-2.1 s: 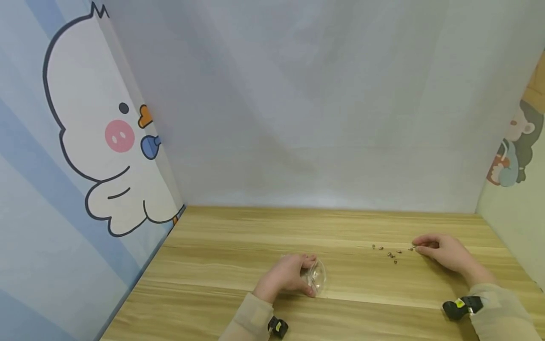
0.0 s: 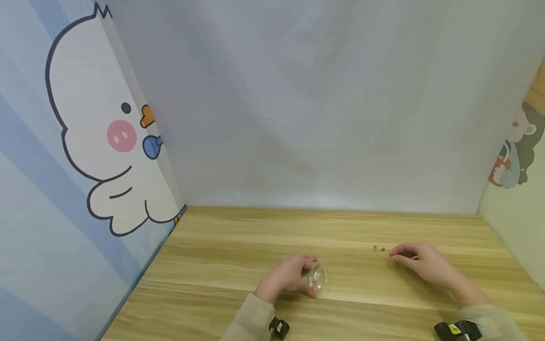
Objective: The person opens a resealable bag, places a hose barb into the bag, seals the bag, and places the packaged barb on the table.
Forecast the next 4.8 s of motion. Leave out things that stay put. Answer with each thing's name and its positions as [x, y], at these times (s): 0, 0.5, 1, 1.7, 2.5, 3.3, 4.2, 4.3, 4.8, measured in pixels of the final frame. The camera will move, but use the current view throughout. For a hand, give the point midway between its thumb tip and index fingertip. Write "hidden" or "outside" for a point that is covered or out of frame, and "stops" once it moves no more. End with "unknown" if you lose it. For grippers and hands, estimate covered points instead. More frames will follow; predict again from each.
small metal hose barb: [390, 256] [349, 267] [330, 269] [323, 271] hidden hidden hidden hidden hidden
right hand: [380, 252] [343, 261] [324, 264] [317, 266] [331, 254] [385, 237] [400, 244] stops

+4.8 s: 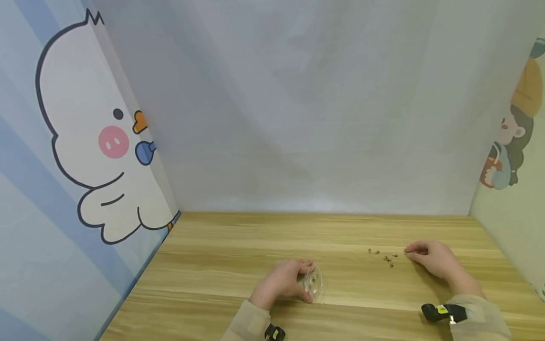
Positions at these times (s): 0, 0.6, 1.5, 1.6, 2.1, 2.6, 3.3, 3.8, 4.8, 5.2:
small metal hose barb: [406, 253] [407, 252] [401, 249] [398, 248] [376, 249] [353, 255] [323, 272] [319, 278] hidden hidden
right hand: [396, 247] [396, 246] [391, 244] [388, 244] [367, 245] [345, 251] [318, 268] [314, 273] [317, 271] [332, 266]

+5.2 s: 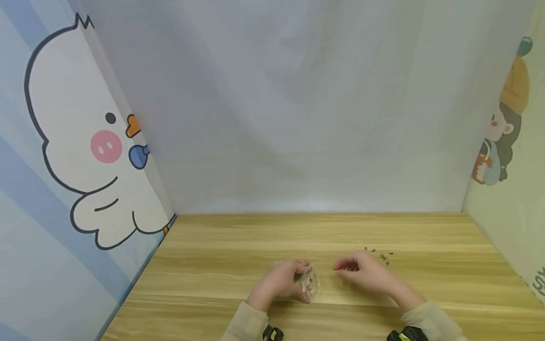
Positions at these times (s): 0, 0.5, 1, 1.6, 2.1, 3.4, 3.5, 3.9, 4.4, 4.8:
small metal hose barb: [391, 253] [391, 253] [391, 253] [391, 253] [391, 253] [390, 254] [390, 254] [389, 253] [382, 250] [365, 253]
right hand: [329, 265] [360, 250] [376, 244] [380, 246] [380, 247] [381, 248] [381, 248] [380, 248] [372, 246] [357, 249]

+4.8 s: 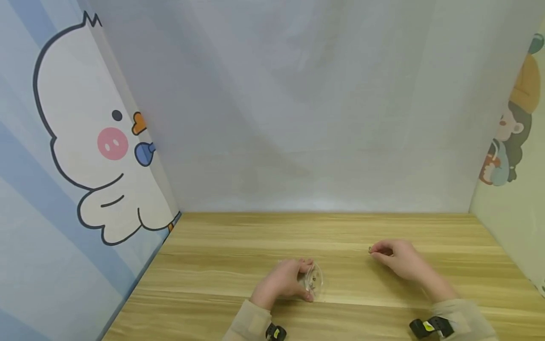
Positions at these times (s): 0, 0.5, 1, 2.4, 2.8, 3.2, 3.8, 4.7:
small metal hose barb: [370, 253] [344, 266] [323, 272] [314, 275] hidden hidden hidden hidden
right hand: [361, 249] [337, 260] [318, 267] [309, 269] [314, 267] [349, 256] [381, 253] [381, 258]

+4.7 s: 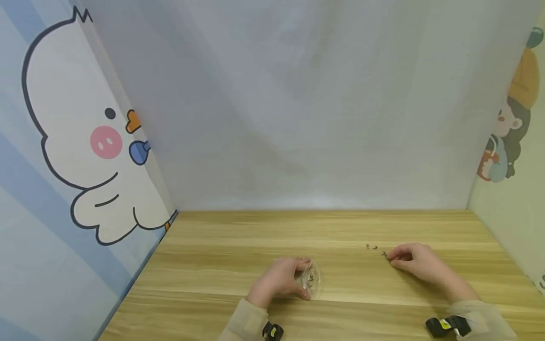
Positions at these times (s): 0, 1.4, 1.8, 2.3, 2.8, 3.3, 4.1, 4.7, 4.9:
small metal hose barb: [390, 260] [389, 260] [388, 261] [375, 263] [352, 265] [335, 267] [314, 270] hidden hidden
right hand: [379, 255] [379, 256] [377, 256] [364, 259] [344, 261] [329, 262] [309, 264] stops

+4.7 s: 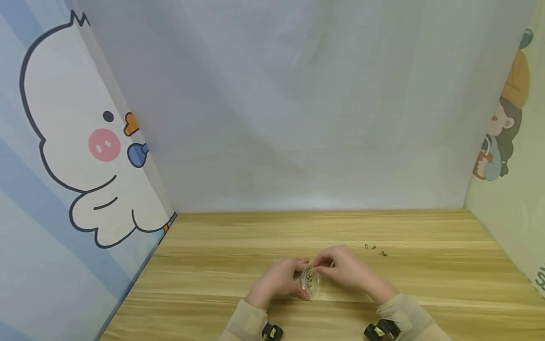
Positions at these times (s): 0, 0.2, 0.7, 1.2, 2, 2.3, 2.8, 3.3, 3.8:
right hand: [309, 263] [309, 262] [314, 260] [347, 247] [375, 250] stops

